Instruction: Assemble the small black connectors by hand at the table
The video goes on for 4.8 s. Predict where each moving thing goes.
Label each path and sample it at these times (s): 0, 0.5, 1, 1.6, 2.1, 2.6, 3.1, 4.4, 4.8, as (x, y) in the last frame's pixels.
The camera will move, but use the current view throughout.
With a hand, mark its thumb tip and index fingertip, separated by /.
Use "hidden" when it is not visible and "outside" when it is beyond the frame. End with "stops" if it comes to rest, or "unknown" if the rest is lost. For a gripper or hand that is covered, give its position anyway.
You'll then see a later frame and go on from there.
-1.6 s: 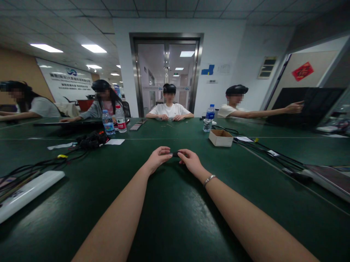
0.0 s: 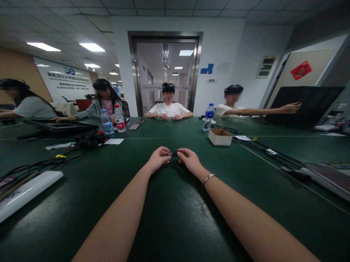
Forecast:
left hand: (174, 156)/(169, 152) (171, 152)/(170, 153) (169, 153)/(166, 148) (168, 151)/(167, 149) (164, 147)/(164, 148) (164, 146)/(164, 156) (166, 148)/(165, 156) (167, 148)/(166, 154) (169, 149)/(167, 149)

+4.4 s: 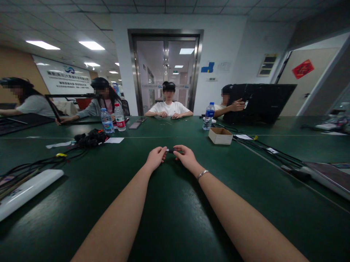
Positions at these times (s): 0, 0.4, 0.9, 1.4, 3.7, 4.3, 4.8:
left hand: (167, 147)/(167, 153) (169, 148)/(168, 148) (167, 146)/(166, 155) (168, 149)/(168, 150) (68, 180)/(79, 172) (154, 158)/(161, 155) (166, 156)/(171, 148)
right hand: (174, 152)/(173, 148) (175, 152)/(174, 147) (174, 152)/(174, 148) (175, 152)/(174, 147) (280, 168)/(273, 165) (241, 161)/(232, 159) (168, 157)/(164, 154)

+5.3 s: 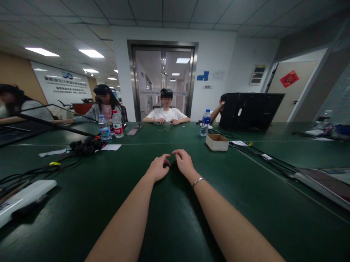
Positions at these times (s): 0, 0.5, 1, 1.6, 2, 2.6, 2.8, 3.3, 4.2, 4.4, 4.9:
small black connector with silver tip: (166, 164) (177, 159) (172, 161) stops
left hand: (168, 167)/(172, 157) (166, 162)/(167, 161) (168, 162)/(166, 160) (166, 158)/(167, 161) (166, 157)/(167, 161) (169, 161)/(169, 161) (169, 160)/(169, 163) (170, 164)/(169, 159) (170, 163)/(169, 158) (167, 157)/(167, 160) (167, 158)/(168, 161)
right hand: (177, 154)/(172, 154) (177, 163)/(173, 158) (174, 163)/(172, 159) stops

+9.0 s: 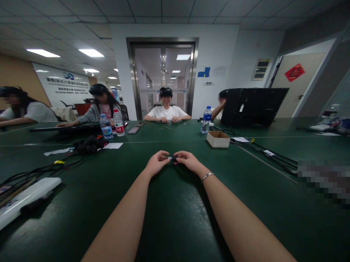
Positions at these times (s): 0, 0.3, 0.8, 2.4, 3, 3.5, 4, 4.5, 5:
left hand: (170, 160)/(169, 155) (169, 156)/(168, 163) (169, 162)/(169, 157) (174, 159)/(176, 149) unknown

